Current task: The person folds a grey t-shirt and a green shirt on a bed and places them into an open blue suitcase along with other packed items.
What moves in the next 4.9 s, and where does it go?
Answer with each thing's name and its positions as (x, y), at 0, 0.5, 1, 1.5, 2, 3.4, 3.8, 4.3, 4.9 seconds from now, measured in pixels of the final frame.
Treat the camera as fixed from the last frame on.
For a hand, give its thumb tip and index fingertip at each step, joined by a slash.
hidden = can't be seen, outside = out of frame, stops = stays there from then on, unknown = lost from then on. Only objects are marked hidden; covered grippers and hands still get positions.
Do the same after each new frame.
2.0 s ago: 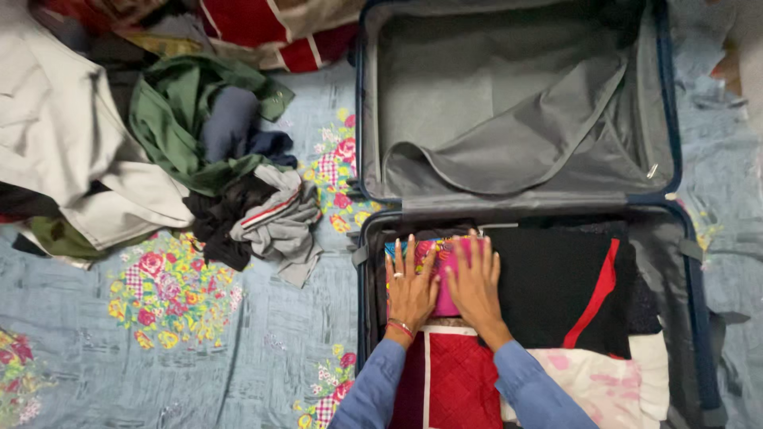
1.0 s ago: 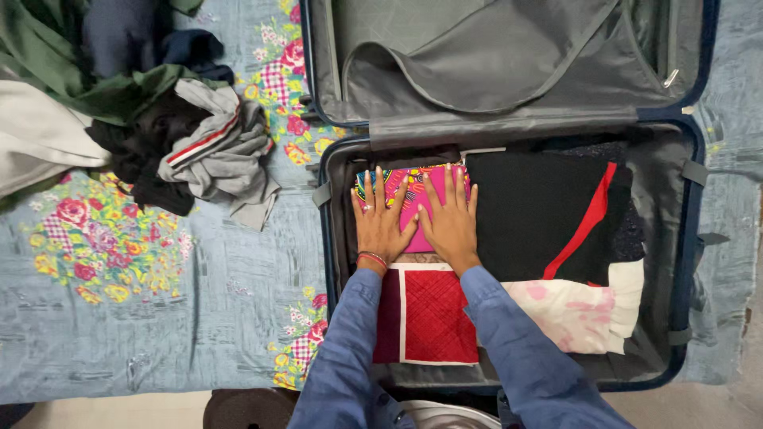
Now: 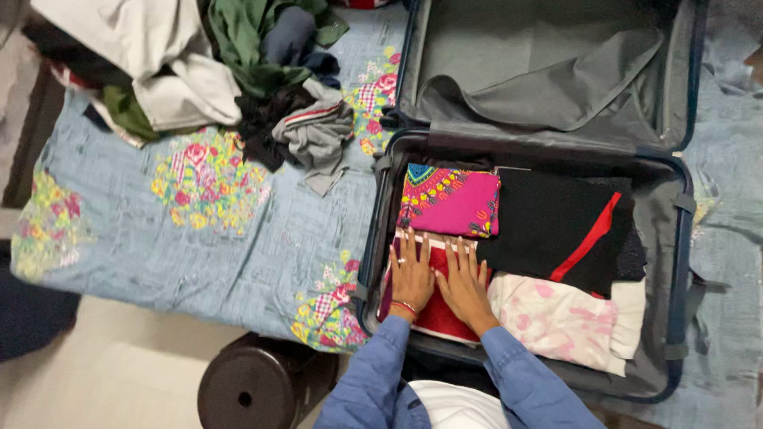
left hand: (433, 271)/(423, 234) (419, 283)/(401, 252) (397, 295)/(375, 267) (342, 277)/(324, 249) (284, 268)/(270, 239) (222, 223)/(209, 193) (192, 196)/(184, 169) (223, 206)/(219, 177) (237, 223)/(228, 196)
right hand: (436, 274)/(450, 244) (431, 294)/(441, 260) (401, 299)/(408, 265) (342, 281)/(354, 251) (284, 271)/(299, 244) (248, 223)/(261, 200) (200, 197)/(213, 174) (247, 160)/(256, 136) (297, 177)/(307, 171)

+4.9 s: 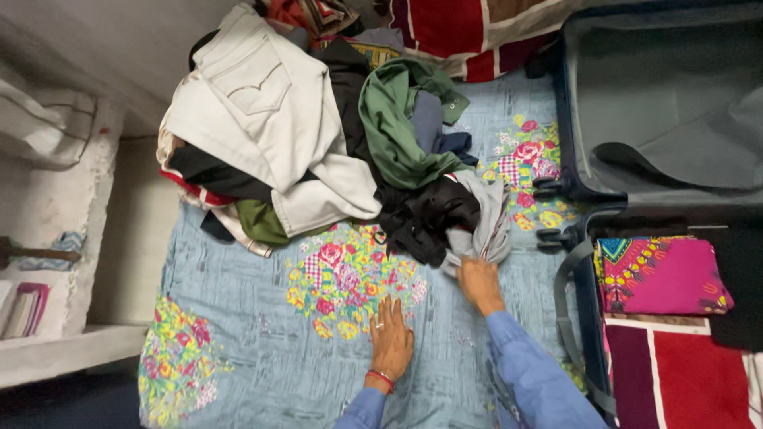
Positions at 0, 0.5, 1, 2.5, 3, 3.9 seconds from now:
grey long-sleeved t-shirt with striped trim: (483, 224) (474, 256) (422, 264) (406, 307) (422, 311) (419, 311)
left hand: (409, 330)/(395, 300) (412, 352)/(399, 302) (322, 327)/(331, 314) (370, 344)/(363, 342) (387, 339)/(382, 331) (378, 335)/(366, 312)
right hand: (458, 268)/(464, 259) (396, 327)/(400, 325) (343, 343)/(330, 313) (358, 380)/(358, 370) (395, 351)/(398, 330) (413, 252)/(443, 231)

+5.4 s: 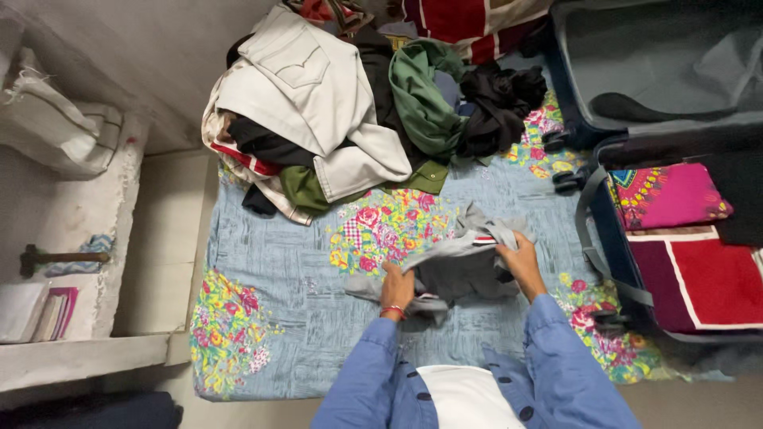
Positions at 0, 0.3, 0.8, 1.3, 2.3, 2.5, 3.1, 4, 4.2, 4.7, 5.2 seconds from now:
grey long-sleeved t-shirt with striped trim: (455, 260) (447, 254) (451, 272) (443, 249) (451, 247) (453, 247) (423, 230) (418, 255) (423, 252) (431, 238) (441, 234)
left hand: (409, 271)/(392, 268) (396, 256)/(376, 246) (440, 260)/(432, 260) (393, 225)/(392, 227) (417, 287)/(399, 274) (408, 273)/(399, 268) (335, 249)/(325, 254) (376, 278)/(374, 266) (360, 270)/(357, 261) (326, 269)/(308, 261) (324, 261)/(340, 248)
right hand: (497, 247)/(500, 235) (494, 239)/(484, 237) (480, 231)/(461, 232) (525, 200)/(502, 204) (467, 279)/(467, 283) (441, 295)/(441, 283) (460, 220)/(465, 224) (432, 280)/(432, 267) (473, 279)/(466, 261) (529, 229)/(513, 230) (574, 207)/(567, 192)

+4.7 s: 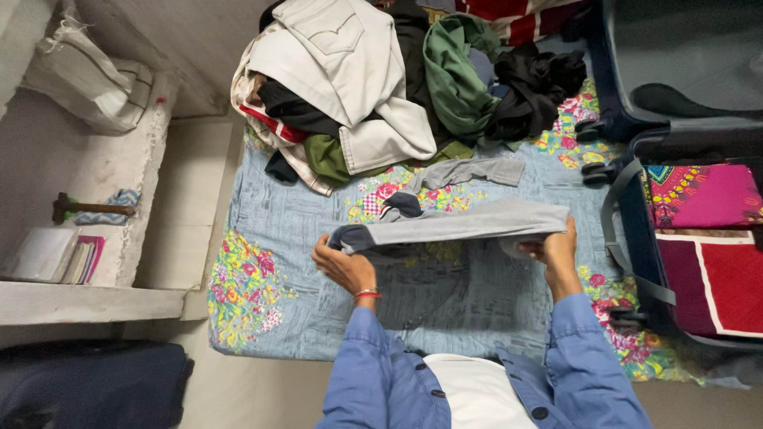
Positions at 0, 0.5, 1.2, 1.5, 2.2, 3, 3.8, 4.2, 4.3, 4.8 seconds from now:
grey long-sleeved t-shirt with striped trim: (453, 224) (464, 220) (449, 223) (439, 178) (456, 232) (461, 245) (456, 244) (447, 235) (450, 239) (433, 226)
left hand: (345, 248)/(327, 240) (342, 241)/(358, 229) (362, 245)/(374, 241) (352, 194)/(346, 186) (350, 303)/(349, 292) (368, 293)/(349, 288) (362, 289)/(356, 295) (365, 291)/(362, 294) (363, 294)/(362, 295) (334, 287)/(322, 284)
right hand: (555, 221)/(537, 221) (609, 199)/(601, 184) (529, 218)/(512, 223) (550, 160)/(535, 151) (560, 291)/(553, 270) (496, 299)/(497, 290) (371, 228)/(374, 225) (364, 212)/(356, 198) (369, 215)/(366, 205) (357, 217)/(347, 198)

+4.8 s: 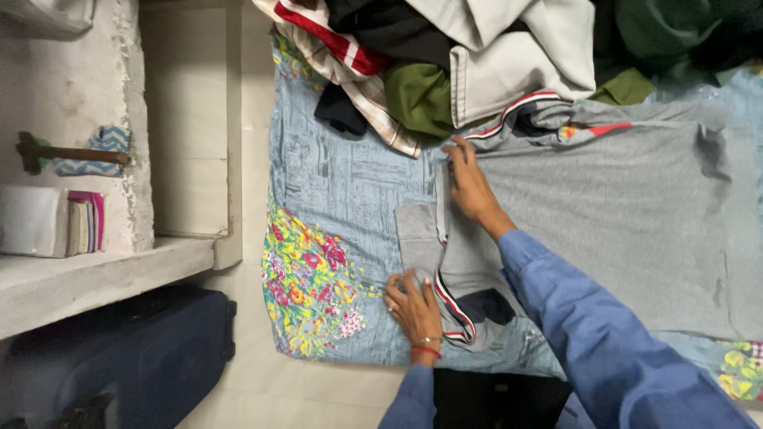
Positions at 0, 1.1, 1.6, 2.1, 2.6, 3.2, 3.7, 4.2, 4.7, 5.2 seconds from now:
grey long-sleeved t-shirt with striped trim: (596, 214) (597, 216) (602, 219) (600, 215) (622, 227) (626, 227) (652, 229) (639, 225) (669, 219) (666, 224)
left hand: (429, 281)/(411, 275) (422, 214)/(419, 211) (421, 222)/(419, 222) (452, 256)/(421, 256) (513, 321)/(500, 279) (486, 304)/(492, 276) (689, 343)/(708, 304) (750, 349)/(758, 296) outside (640, 302)/(639, 267)
right hand: (459, 182)/(445, 153) (449, 310)/(455, 298) (446, 322)/(448, 304) (500, 296)/(493, 284) (651, 330)/(651, 290) outside/(747, 298) (760, 271)/outside (730, 169)/outside outside (712, 237)/(746, 209)

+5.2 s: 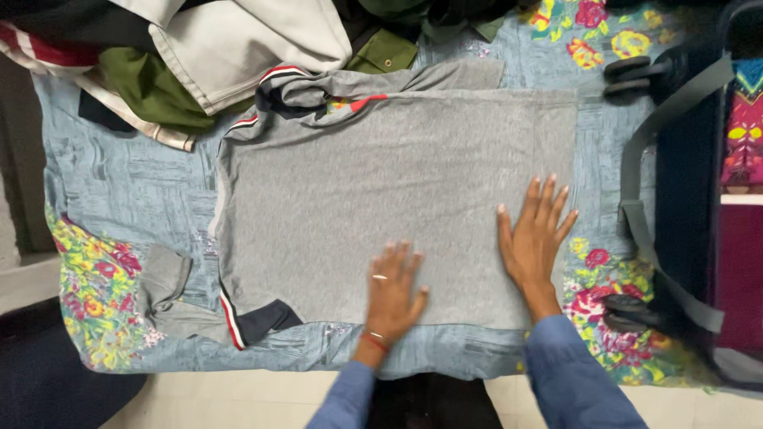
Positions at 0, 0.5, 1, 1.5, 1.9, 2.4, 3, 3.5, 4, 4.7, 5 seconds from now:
grey long-sleeved t-shirt with striped trim: (393, 209) (393, 209) (401, 201) (408, 174) (414, 174) (411, 179) (411, 179) (411, 179) (422, 183) (433, 174) (443, 172)
left hand: (426, 291)/(421, 254) (344, 321)/(355, 274) (270, 293)/(280, 277) (276, 209)/(272, 202) (320, 225)/(305, 193) (358, 278)/(334, 242) (289, 283)/(266, 258) (286, 287)/(265, 262) (309, 292)/(280, 261) (253, 238)/(264, 233) (268, 248)/(287, 246)
right hand: (496, 215)/(529, 180) (502, 330)/(489, 270) (554, 309)/(530, 269) (577, 233)/(573, 230) (587, 217)/(591, 221) (486, 267)/(508, 231) (366, 269)/(384, 237) (210, 303)/(198, 274) (255, 287)/(250, 299) (326, 311)/(289, 283) (337, 320)/(339, 300)

